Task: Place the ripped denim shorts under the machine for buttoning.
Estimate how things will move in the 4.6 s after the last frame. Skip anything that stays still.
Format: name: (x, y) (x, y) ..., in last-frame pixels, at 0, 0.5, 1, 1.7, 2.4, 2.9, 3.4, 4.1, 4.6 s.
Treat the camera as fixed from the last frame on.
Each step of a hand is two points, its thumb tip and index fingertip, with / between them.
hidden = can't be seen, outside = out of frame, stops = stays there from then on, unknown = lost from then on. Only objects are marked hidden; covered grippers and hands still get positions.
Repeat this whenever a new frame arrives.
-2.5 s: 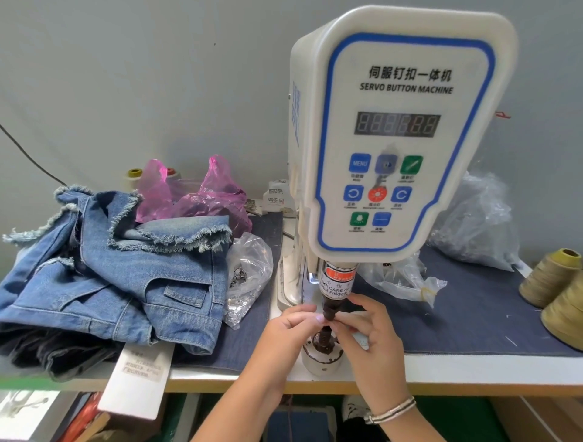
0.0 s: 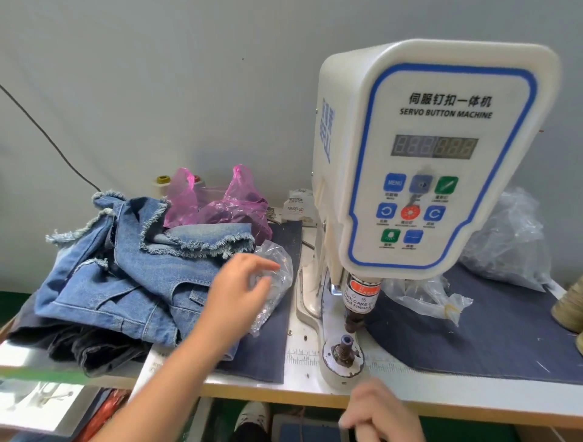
ripped blue denim shorts: (141, 273) (168, 277) (182, 246) (172, 257) (149, 259) (161, 279) (157, 289) (159, 298) (166, 296)
left hand: (268, 276)/(282, 267) (149, 234)/(105, 226) (227, 256)/(240, 213) (152, 163)/(146, 114) (57, 186)/(79, 156) (111, 196)/(132, 160) (173, 223)/(156, 228) (171, 240)/(178, 241) (143, 260)/(174, 233)
right hand: (330, 403)/(330, 422) (226, 371)/(209, 389) (212, 223)/(223, 224) (226, 200)/(236, 156) (225, 208)/(231, 209) (210, 229)/(215, 206) (212, 244)/(217, 245) (251, 239)/(242, 258) (216, 281)/(225, 287)

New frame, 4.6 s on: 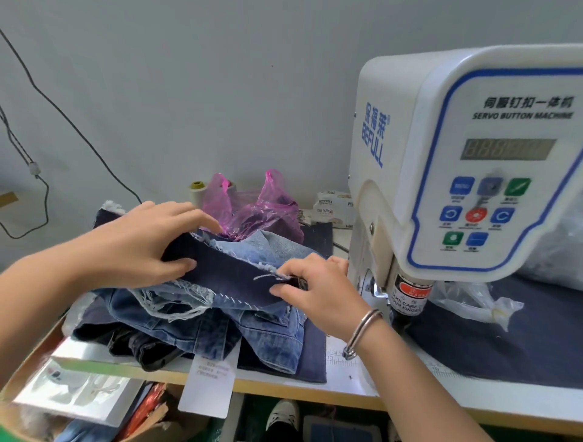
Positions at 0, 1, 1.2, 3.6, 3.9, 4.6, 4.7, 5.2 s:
ripped blue denim shorts: (223, 296) (221, 301) (221, 300) hidden hidden (387, 412) (387, 414) (382, 411)
left hand: (195, 262)/(225, 236) (208, 296)/(176, 284) (212, 298)/(176, 277) unknown
right hand: (263, 282)/(273, 287) (267, 289)/(276, 292) (265, 295)/(274, 291) unknown

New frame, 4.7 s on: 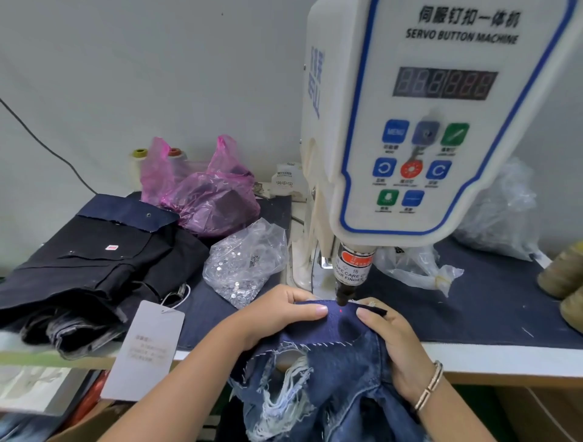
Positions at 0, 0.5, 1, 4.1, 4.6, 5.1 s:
ripped blue denim shorts: (330, 383) (328, 382) (333, 392) hidden (115, 299) (99, 266)
left hand: (331, 310)/(333, 320) (327, 304)/(316, 318) (322, 306)/(307, 317) unknown
right hand: (355, 312)/(346, 307) (356, 302)/(365, 300) (357, 303)/(366, 298) unknown

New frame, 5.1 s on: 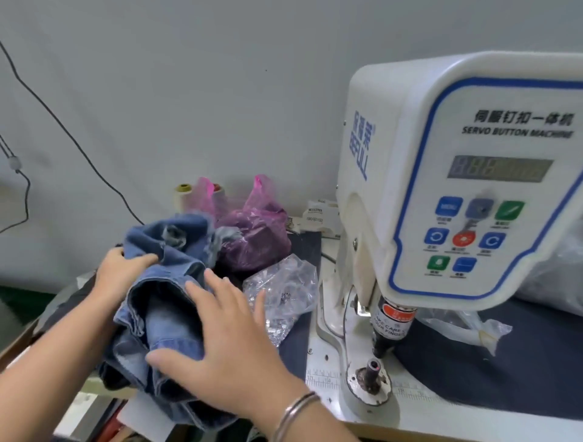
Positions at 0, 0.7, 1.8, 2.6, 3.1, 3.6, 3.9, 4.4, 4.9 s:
ripped blue denim shorts: (169, 314) (179, 330) stops
navy fabric strip: hidden hidden hidden hidden (238, 219) (238, 224) (225, 169) (198, 313) (138, 267)
left hand: (156, 256)/(150, 261) (246, 241)/(239, 212) (233, 235)/(219, 242) (233, 241)/(224, 231) (241, 224)/(236, 226) (240, 232)/(228, 235) (221, 155)/(223, 146) (232, 300)/(260, 252) (152, 247)/(150, 230)
right hand: (149, 346)/(185, 269) (158, 402)/(167, 340) (163, 370)/(171, 343) (188, 335)/(175, 336) (157, 387)/(174, 342) (160, 375)/(172, 338) (171, 381)/(172, 333) (256, 255)/(235, 256) (243, 303)/(239, 288)

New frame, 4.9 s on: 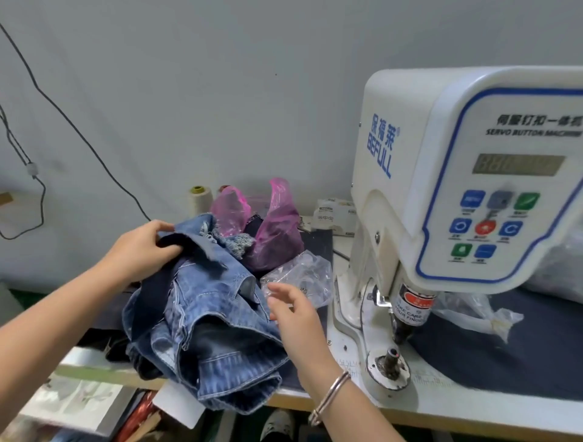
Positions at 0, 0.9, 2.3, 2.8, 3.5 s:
small metal button: hidden hidden (384, 375) (384, 363) (394, 349)
left hand: (177, 245)/(174, 230) (285, 289)/(287, 298) (394, 378)/(397, 386) (387, 364)/(399, 375) (398, 346)/(395, 350)
right hand: (267, 296)/(263, 282) (281, 362)/(270, 337) (384, 391)/(384, 384) (382, 378)/(384, 374) (434, 360)/(435, 350)

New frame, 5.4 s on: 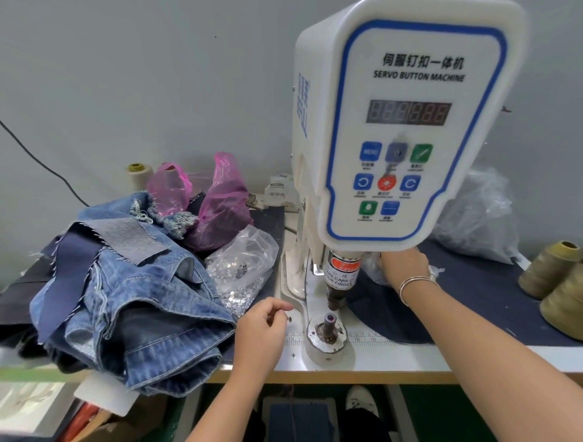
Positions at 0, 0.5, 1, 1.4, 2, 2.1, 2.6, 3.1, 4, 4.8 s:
small metal rivet: hidden hidden hidden hidden (341, 302) (341, 304) (332, 310) (332, 310) (334, 309) hidden
left hand: (279, 312)/(295, 309) (280, 312)/(294, 310) (279, 314)/(294, 312) (280, 312)/(295, 312) (280, 312)/(295, 310) (280, 312)/(295, 311) (282, 313)/(296, 312) (281, 314)/(296, 313) (282, 316)/(299, 313) (156, 311)/(151, 259)
right hand: (378, 270)/(391, 258) (392, 255)/(395, 260) (393, 253)/(393, 257) (391, 254)/(389, 261) (339, 301)/(334, 309) (339, 305)/(342, 323) (329, 309)/(326, 319) (334, 315)/(326, 314) (336, 312)/(328, 310) (276, 347)/(261, 347)

